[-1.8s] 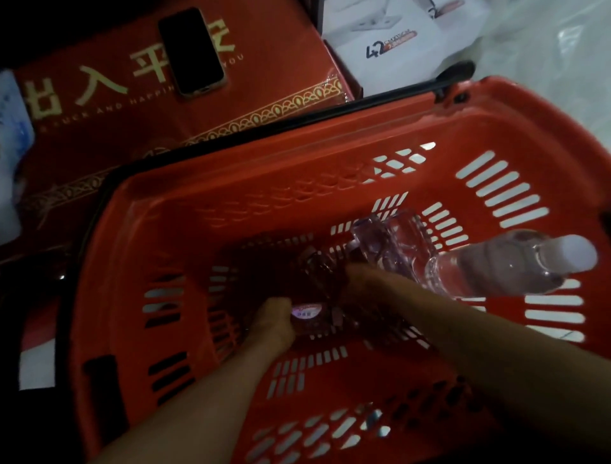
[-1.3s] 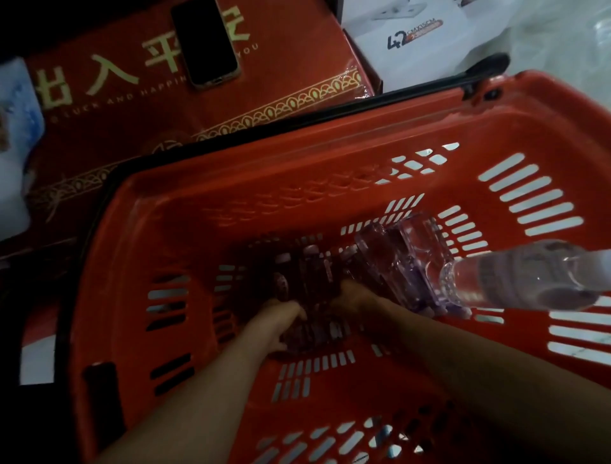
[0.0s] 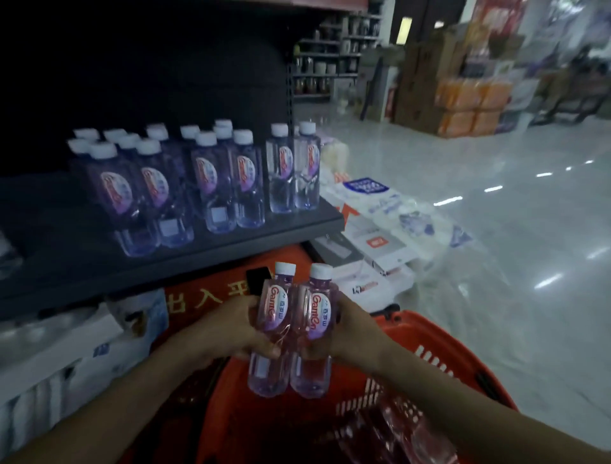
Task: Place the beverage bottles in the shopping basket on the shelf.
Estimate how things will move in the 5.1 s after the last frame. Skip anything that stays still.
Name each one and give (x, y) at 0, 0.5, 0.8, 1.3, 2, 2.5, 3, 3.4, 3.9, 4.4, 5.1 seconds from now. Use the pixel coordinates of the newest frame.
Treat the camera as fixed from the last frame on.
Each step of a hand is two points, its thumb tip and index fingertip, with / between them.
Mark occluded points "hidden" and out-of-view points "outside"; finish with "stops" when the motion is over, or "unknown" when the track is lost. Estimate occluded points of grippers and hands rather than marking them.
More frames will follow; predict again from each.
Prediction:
small purple Ganten water bottle: (273, 330) (157, 203) (148, 204) (154, 200) (153, 193) (147, 188) stops
small purple Ganten water bottle: (314, 331) (197, 202) (183, 196) (189, 192) stops
small purple Ganten water bottle: hidden hidden hidden hidden hidden hidden hidden (368, 454) outside outside outside
left hand: (275, 361)/(286, 320) (171, 233)/(150, 197) (160, 224)/(145, 196) (169, 237)/(135, 197) (170, 237)/(127, 189) (288, 354)/(293, 309) (353, 435)/(354, 434) outside/(345, 452) outside outside/(332, 461) outside
right hand: (312, 365)/(309, 306) (194, 236)/(204, 190) (180, 222)/(195, 181) (194, 234)/(211, 189) (199, 228)/(208, 189) (325, 335)/(319, 311) (384, 412)/(386, 393) (373, 452)/(374, 450) outside/(362, 444) outside (341, 450)/(348, 430)

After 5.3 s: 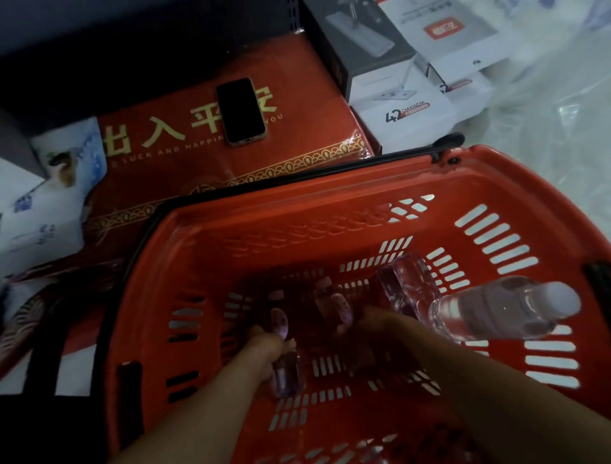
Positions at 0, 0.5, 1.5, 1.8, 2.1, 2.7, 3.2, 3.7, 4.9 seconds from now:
small purple Ganten water bottle: (283, 342) (295, 290) outside outside outside outside outside stops
small purple Ganten water bottle: (342, 320) (344, 273) outside outside outside outside outside stops
clear honeysuckle drink bottle with cream label: (498, 310) hidden hidden hidden hidden hidden hidden hidden (324, 328)
left hand: (288, 336)/(276, 329) (307, 328)/(286, 284) unknown
right hand: (336, 332)/(338, 322) (334, 304)/(323, 278) outside outside outside outside outside (406, 286)/(408, 255) (403, 300)/(404, 262)

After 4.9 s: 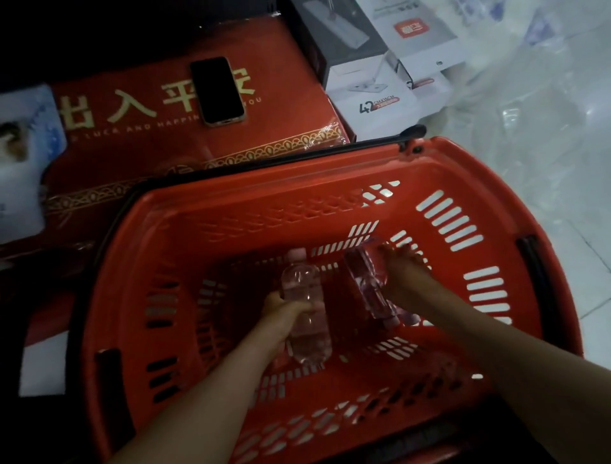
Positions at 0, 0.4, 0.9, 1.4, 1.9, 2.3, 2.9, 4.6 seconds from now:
clear honeysuckle drink bottle with cream label: (305, 308) (307, 289) hidden hidden hidden hidden hidden hidden
left hand: (323, 309)/(312, 297) (281, 275)/(295, 263) unknown
right hand: (376, 281)/(376, 246) (314, 317)/(316, 263) unknown

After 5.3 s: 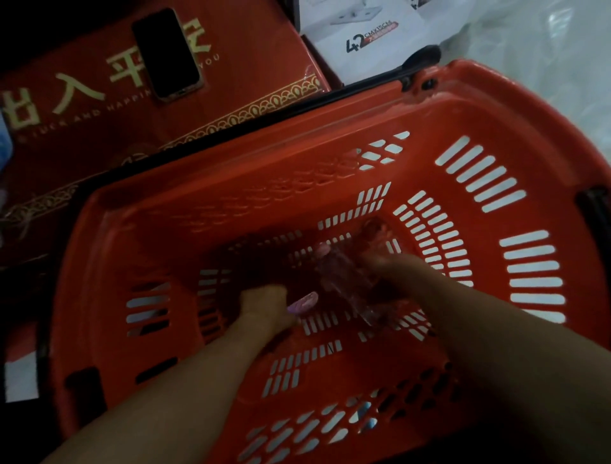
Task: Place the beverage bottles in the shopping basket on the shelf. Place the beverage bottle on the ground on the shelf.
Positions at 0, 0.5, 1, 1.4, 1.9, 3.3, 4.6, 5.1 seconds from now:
small purple Ganten water bottle: (294, 306) (302, 293) (298, 289) (225, 272) hidden hidden hidden hidden
small purple Ganten water bottle: (349, 282) (336, 281) (333, 288) (303, 254) hidden hidden hidden hidden
left hand: (298, 314)/(279, 297) (313, 303)/(304, 300) (309, 305)/(300, 281) (260, 280)/(261, 217) unknown
right hand: (355, 258)/(361, 275) (343, 279)/(339, 273) (325, 301)/(322, 291) (307, 281)/(291, 243) unknown

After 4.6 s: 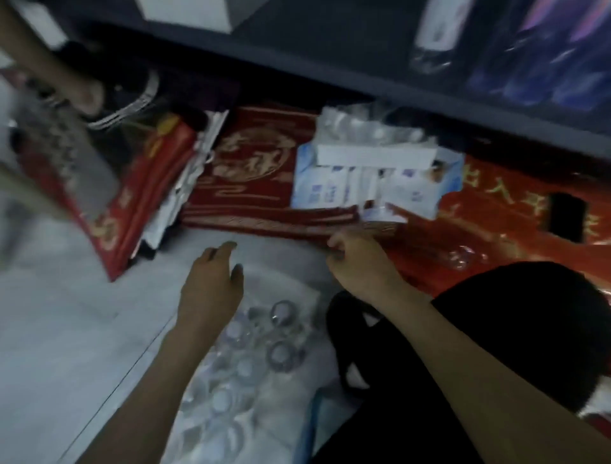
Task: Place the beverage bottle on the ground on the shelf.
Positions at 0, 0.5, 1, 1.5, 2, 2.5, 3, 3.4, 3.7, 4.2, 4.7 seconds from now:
small purple Ganten water bottle: hidden (194, 312) (204, 307) (201, 303) (156, 165) (475, 28) (576, 45) (590, 35) (568, 49) (545, 42) (553, 32)
small purple Ganten water bottle: hidden (215, 317) (214, 308) (218, 296) (197, 166) outside outside outside outside outside outside
left hand: (237, 268)/(232, 244) (234, 392)/(229, 367) (196, 321)/(199, 293) (214, 312)/(201, 299) (167, 156)/(161, 142) outside outside outside (587, 71)/outside (540, 82)/outside (504, 84)/(547, 12)
right hand: (332, 258)/(330, 251) (271, 350)/(274, 339) (219, 314)/(221, 297) (212, 305)/(218, 292) (191, 115)/(183, 119) outside outside outside (596, 80)/outside (587, 74)/outside (568, 113)/outside

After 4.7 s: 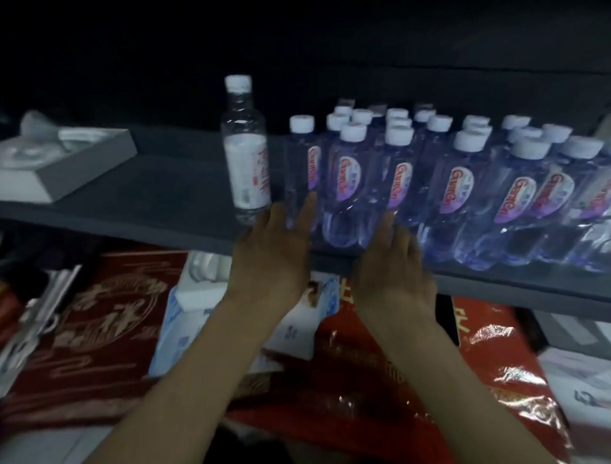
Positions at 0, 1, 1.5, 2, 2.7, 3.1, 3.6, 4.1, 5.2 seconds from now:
left hand: (299, 242)/(309, 186) outside outside unknown
right hand: (362, 262)/(394, 211) outside outside unknown

